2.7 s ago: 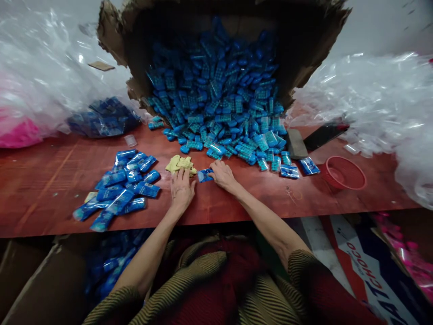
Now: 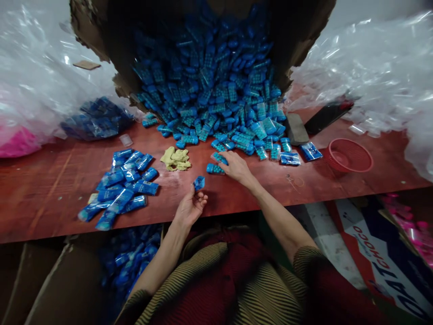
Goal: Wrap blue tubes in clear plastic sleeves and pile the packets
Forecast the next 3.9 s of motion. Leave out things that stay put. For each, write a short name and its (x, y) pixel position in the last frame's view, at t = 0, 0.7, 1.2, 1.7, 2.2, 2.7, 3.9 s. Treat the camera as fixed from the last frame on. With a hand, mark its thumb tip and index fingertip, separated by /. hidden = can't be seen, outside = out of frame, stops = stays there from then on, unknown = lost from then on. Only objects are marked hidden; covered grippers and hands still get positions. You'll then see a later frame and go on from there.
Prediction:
blue tube with green dots: (219, 159) (213, 186) (212, 191) (207, 192) (208, 192) (209, 192) (206, 187)
left hand: (194, 183)/(197, 190) (193, 183)/(198, 190) (196, 183)/(198, 190) (200, 186)/(201, 186) (206, 191)/(210, 184) (209, 190)/(212, 186) (206, 185)/(211, 185)
right hand: (220, 165)/(217, 157) (216, 191)/(208, 183) (215, 196)/(208, 188) (211, 198)/(205, 190) (214, 201)/(205, 176) (215, 197)/(206, 174) (211, 188)/(208, 175)

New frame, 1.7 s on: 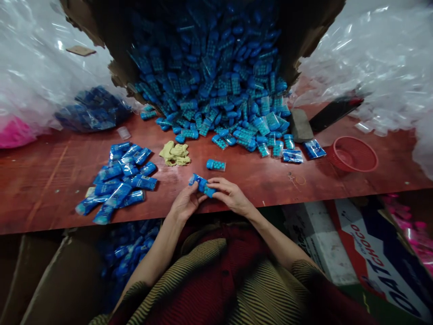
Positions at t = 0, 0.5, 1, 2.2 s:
left hand: (199, 182)/(200, 182) (205, 187)/(209, 180) (208, 187)/(211, 183) (205, 182)/(210, 181)
right hand: (210, 195)/(204, 186) (213, 198)/(204, 172) (214, 195)/(206, 170) (210, 185)/(207, 171)

